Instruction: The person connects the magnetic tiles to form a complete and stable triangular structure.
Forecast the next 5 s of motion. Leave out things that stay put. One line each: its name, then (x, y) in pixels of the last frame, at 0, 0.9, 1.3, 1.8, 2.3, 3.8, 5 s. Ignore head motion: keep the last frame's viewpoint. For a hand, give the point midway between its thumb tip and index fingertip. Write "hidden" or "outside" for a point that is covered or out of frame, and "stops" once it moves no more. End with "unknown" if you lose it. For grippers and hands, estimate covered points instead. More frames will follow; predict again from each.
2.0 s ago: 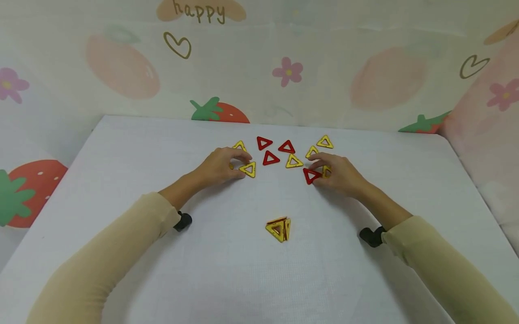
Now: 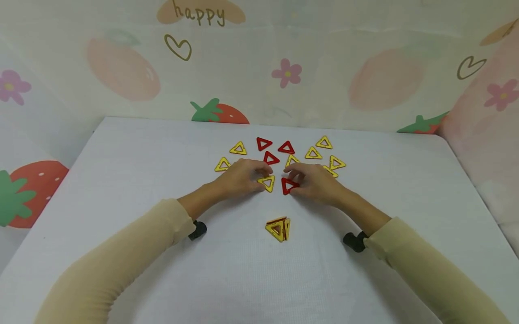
yellow triangular magnetic tile: (268, 183) (271, 185) (271, 185) (274, 185) (275, 184) stops
left hand: (266, 180) (267, 181) (268, 180) (272, 177) (273, 177) (276, 182) (276, 182)
right hand: (281, 182) (277, 182) (277, 182) (277, 182) (278, 183) (294, 176) (320, 171)

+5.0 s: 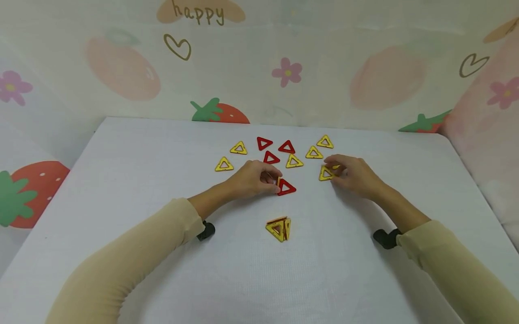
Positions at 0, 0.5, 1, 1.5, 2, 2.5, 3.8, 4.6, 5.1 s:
yellow triangular magnetic tile: (326, 174) (319, 176) (312, 177) (306, 178) (302, 180) (299, 181) (295, 182) stops
right hand: (320, 171) (313, 172) (306, 173) (300, 175) (295, 176) stops

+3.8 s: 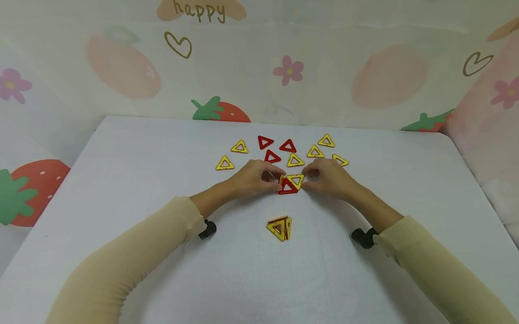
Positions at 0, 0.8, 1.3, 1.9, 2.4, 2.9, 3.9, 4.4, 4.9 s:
right hand: (296, 179) (296, 180) (294, 178) (290, 177) (289, 179) (287, 182) (287, 181) (302, 169) (324, 158)

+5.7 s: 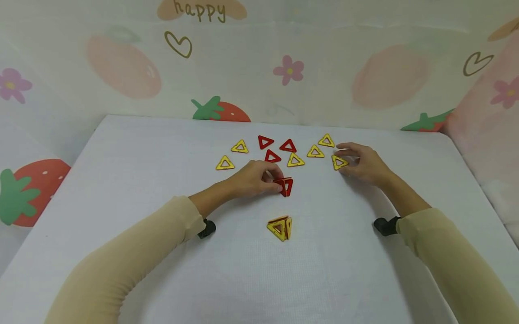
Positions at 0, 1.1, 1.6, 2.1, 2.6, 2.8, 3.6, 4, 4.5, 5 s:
yellow triangular magnetic tile: (339, 162) (325, 172) (312, 180) (306, 183) (299, 185) stops
right hand: (329, 159) (315, 169) (303, 175) (298, 177) (293, 179) (293, 180) (293, 180) (292, 181) (291, 180) (291, 177)

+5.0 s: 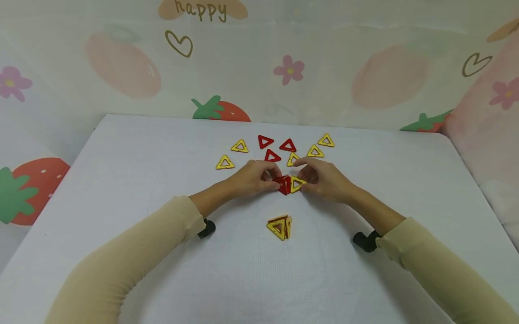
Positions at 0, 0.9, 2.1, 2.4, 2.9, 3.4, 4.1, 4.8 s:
red triangular magnetic tile: (284, 185) (285, 185) (285, 186) (285, 186) (285, 186) (285, 187) (282, 195) (283, 202)
left hand: (276, 182) (276, 182) (276, 182) (276, 182) (276, 182) (276, 186) (273, 194) (273, 198)
right hand: (291, 177) (286, 177) (285, 180) (286, 179) (285, 179) (285, 182) (283, 191) (285, 198)

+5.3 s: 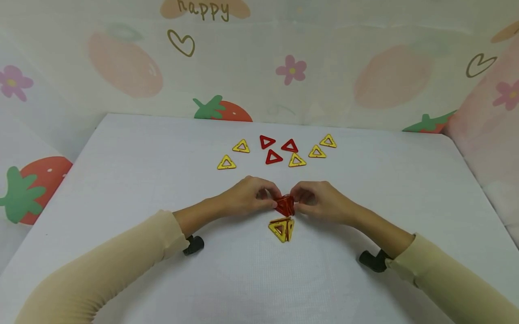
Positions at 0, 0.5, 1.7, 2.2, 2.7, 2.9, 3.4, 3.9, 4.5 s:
yellow triangular magnetic tile: (226, 163) (226, 163) (226, 163) (226, 163) (227, 163) (227, 163) (233, 165) (240, 168) (248, 171)
yellow triangular magnetic tile: (297, 160) (297, 160) (297, 160) (297, 160) (296, 160) (296, 160) (293, 163) (290, 167) (286, 172)
left hand: (275, 201) (275, 201) (239, 162) (222, 158) (224, 162) (224, 162) (231, 163) (239, 165) (247, 168)
right hand: (287, 201) (288, 204) (298, 169) (295, 163) (294, 162) (294, 162) (291, 162) (288, 165) (284, 169)

